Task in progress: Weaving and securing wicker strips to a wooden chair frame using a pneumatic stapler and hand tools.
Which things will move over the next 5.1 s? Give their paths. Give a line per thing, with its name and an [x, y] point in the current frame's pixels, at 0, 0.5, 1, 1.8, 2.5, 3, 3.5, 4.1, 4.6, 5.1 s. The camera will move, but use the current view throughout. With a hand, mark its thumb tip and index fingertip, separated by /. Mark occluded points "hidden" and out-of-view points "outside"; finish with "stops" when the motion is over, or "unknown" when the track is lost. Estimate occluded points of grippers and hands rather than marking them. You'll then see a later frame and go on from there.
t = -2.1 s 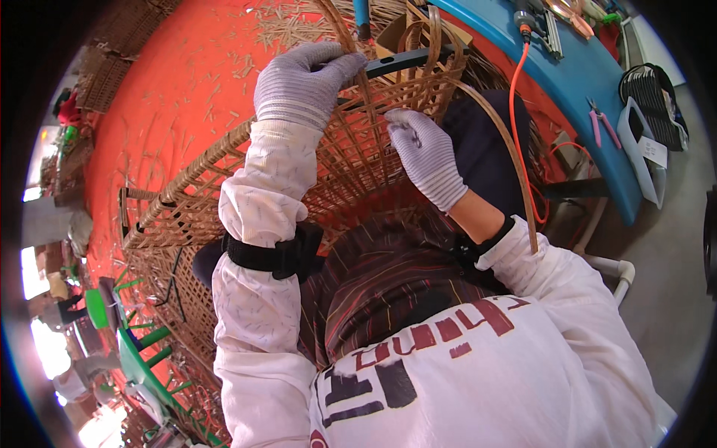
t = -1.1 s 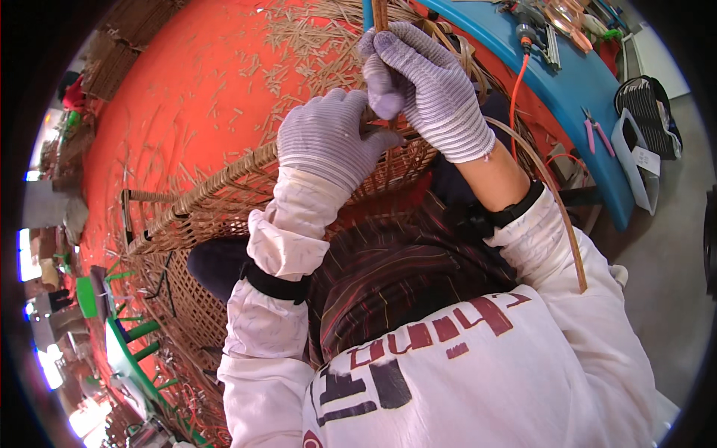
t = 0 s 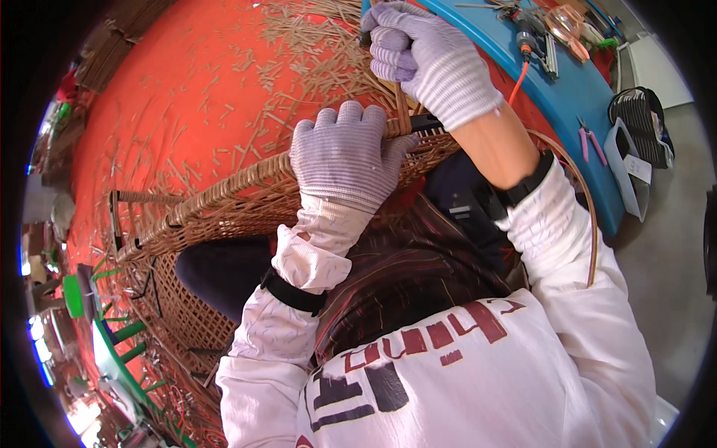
bunch of brown wicker strips: [399, 90] [357, 75] [334, 72] [393, 136] [401, 149] [409, 174] [411, 174] [473, 157] [410, 64] [389, 72]
left hand: [408, 142]/[371, 133] [402, 138]/[392, 107] [404, 127]/[395, 106] [400, 130]/[395, 111] [404, 134]/[399, 113] [410, 137]/[399, 119] [401, 134]/[390, 120] [405, 143]/[399, 120] [417, 137]/[398, 126] [413, 136]/[390, 119]
right hand: [384, 7]/[371, 26] [338, 80]/[350, 87] [359, 91]/[345, 88] [405, 136]/[389, 141] [409, 144]/[400, 146] [421, 177]/[421, 188] [419, 232]/[432, 217] [488, 123]/[464, 172] [452, 45]/[449, 47] [385, 86]/[407, 85]

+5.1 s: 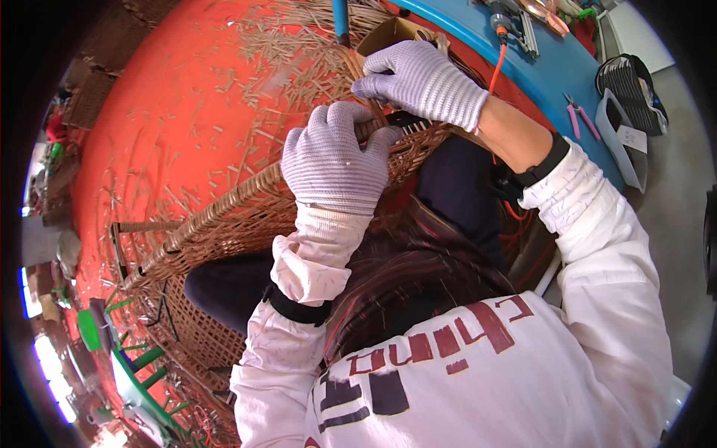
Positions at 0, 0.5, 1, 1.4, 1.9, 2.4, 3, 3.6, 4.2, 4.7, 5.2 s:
woven wicker chair frame: [263, 213] [262, 210] [352, 196] [354, 198] [256, 210] [369, 164] [346, 173] [347, 177] [354, 188] [343, 187] [354, 176]
bunch of brown wicker strips: [358, 76] [326, 87] [382, 144] [386, 146] [419, 160] [338, 104] [327, 77] [346, 81] [349, 100] [352, 99] [345, 130]
left hand: [389, 135]/[364, 122] [391, 127]/[378, 111] [384, 129]/[368, 117] [379, 129]/[366, 115] [383, 132]/[385, 115] [380, 117]/[375, 114] [370, 107]/[359, 117] [375, 106]/[363, 116] [376, 120]/[362, 131] [376, 120]/[366, 131] [369, 136]/[354, 152]
right hand: [355, 90]/[378, 86] [360, 107]/[373, 101] [401, 144]/[396, 139] [391, 151]/[390, 155] [406, 126]/[405, 162] [451, 91]/[429, 100] [422, 136]/[420, 128] [429, 140]/[430, 131] [576, 102]/[573, 101] [542, 68]/[539, 68] [539, 51]/[538, 54]

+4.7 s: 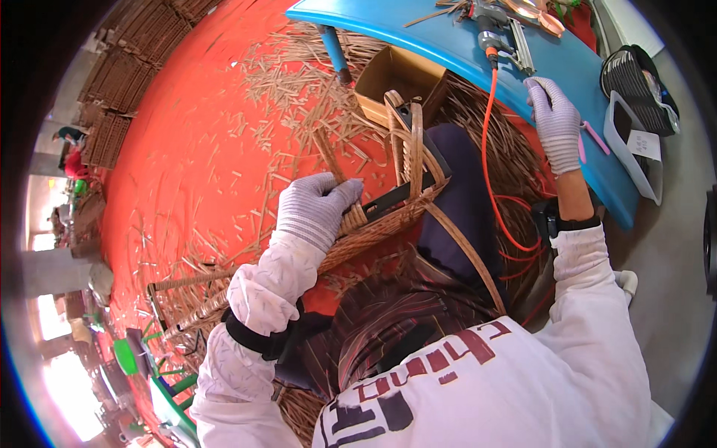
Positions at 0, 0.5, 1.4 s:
woven wicker chair frame: [336, 252] [344, 241] [277, 258]
bunch of brown wicker strips: [334, 166] [332, 198] [355, 179]
pneumatic stapler with orange hose: [499, 28] [499, 28] [527, 16]
left hand: [358, 185]/[353, 194] [354, 201]/[344, 217] [372, 202]/[364, 213]
right hand: [531, 84]/[530, 83] [528, 61]/[529, 64] [532, 11]/[528, 12]

